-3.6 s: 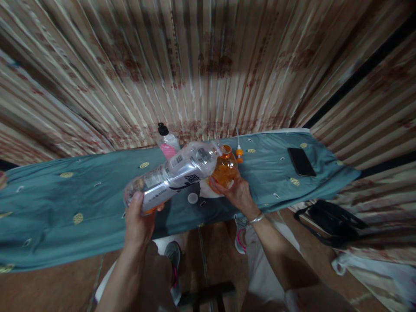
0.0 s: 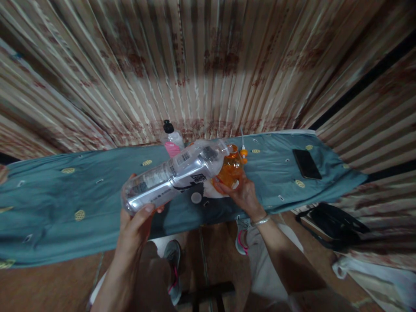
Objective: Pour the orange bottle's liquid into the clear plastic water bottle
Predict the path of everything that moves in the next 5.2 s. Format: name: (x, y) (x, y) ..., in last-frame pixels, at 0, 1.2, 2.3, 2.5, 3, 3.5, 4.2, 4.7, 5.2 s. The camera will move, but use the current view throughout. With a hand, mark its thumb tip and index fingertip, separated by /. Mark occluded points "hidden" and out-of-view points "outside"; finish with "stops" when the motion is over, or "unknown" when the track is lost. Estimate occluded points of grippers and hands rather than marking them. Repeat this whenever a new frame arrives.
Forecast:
left hand: (155, 201)/(140, 180) (160, 197)/(145, 172) (160, 199)/(138, 176) (160, 199)/(138, 177) (160, 199)/(139, 178) (162, 198)/(143, 176) stops

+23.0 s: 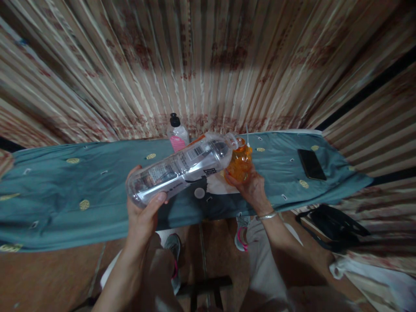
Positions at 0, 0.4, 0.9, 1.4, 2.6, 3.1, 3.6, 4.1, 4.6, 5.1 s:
clear plastic water bottle with silver label: (181, 169) (181, 169) (181, 169) (181, 169) (180, 170) (180, 169) (179, 172) (177, 173) (175, 174) (174, 174)
left hand: (167, 191)/(141, 169) (167, 191)/(140, 169) (167, 191)/(140, 169) (167, 191)/(140, 169) (166, 192)/(139, 169) (166, 191)/(140, 169) (166, 191)/(142, 169) (163, 193)/(141, 169) (162, 195)/(139, 171) (162, 198)/(136, 171)

